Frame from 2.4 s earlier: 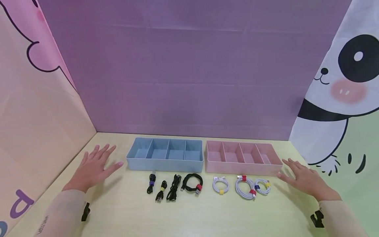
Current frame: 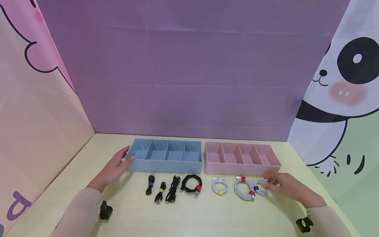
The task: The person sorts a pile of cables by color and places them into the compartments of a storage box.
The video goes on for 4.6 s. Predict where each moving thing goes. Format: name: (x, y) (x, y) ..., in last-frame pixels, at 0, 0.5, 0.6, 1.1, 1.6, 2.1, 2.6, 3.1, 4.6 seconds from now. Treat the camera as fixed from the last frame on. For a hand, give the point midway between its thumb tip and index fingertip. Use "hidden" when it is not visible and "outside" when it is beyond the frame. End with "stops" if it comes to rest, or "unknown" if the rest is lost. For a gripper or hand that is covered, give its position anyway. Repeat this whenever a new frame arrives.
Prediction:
small white coiled cable with blue and yellow ties: (261, 188) (261, 188) (261, 188) (261, 188) (262, 188) (262, 187) (262, 183) (261, 178) (255, 161)
right hand: (256, 182) (253, 181) (252, 181) (251, 182) (253, 182) (255, 182) (254, 177) (253, 174) (250, 157)

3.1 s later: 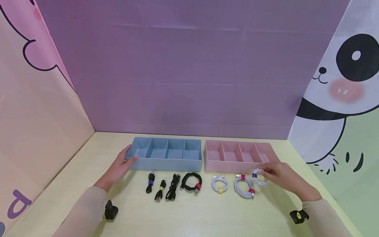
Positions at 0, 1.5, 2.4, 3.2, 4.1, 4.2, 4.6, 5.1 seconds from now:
small white coiled cable with blue and yellow ties: (261, 176) (254, 159) (253, 153) (246, 157) stops
right hand: (253, 172) (249, 155) (247, 150) (247, 150) (247, 154) (247, 154) (246, 159) (245, 165)

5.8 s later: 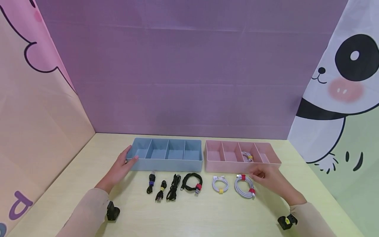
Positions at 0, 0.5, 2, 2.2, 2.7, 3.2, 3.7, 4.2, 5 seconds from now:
large white coiled cable with red ties: (245, 187) (245, 187) (245, 187) (244, 185) (243, 183) (243, 180) (242, 176) (240, 170) (239, 160)
right hand: (242, 174) (242, 177) (241, 179) (240, 177) (240, 175) (240, 173) (240, 169) (240, 164) (238, 155)

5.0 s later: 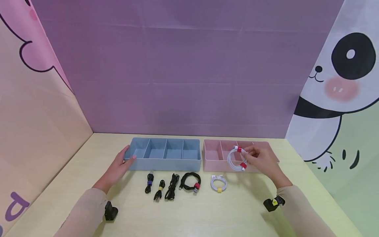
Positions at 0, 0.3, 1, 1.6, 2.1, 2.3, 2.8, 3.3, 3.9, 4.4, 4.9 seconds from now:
large white coiled cable with red ties: (237, 159) (237, 156) (235, 152) (235, 148) (234, 149) (233, 149) (232, 149) (229, 154) stops
right hand: (236, 154) (235, 151) (235, 146) (234, 142) (233, 144) (233, 144) (231, 144) (229, 145) (229, 146) (228, 147) (226, 152)

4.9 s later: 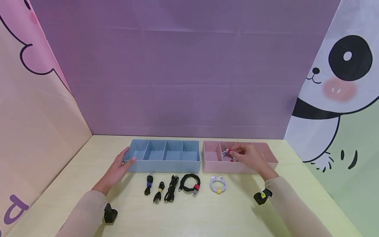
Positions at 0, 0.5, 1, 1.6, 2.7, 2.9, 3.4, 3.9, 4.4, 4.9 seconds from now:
right hand: (225, 153) (225, 157) (224, 162) (221, 169) (213, 177) (213, 178) (212, 181) (212, 181) (213, 180) (213, 176)

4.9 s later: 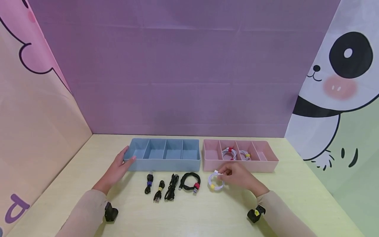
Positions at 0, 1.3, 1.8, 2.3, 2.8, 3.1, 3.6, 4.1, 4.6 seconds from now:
small white coiled cable with yellow tie: (216, 181) (215, 169) (216, 164) (216, 161) (215, 156) (215, 154) (215, 152) stops
right hand: (213, 175) (213, 165) (213, 161) (214, 158) (214, 153) (214, 152) (213, 149) stops

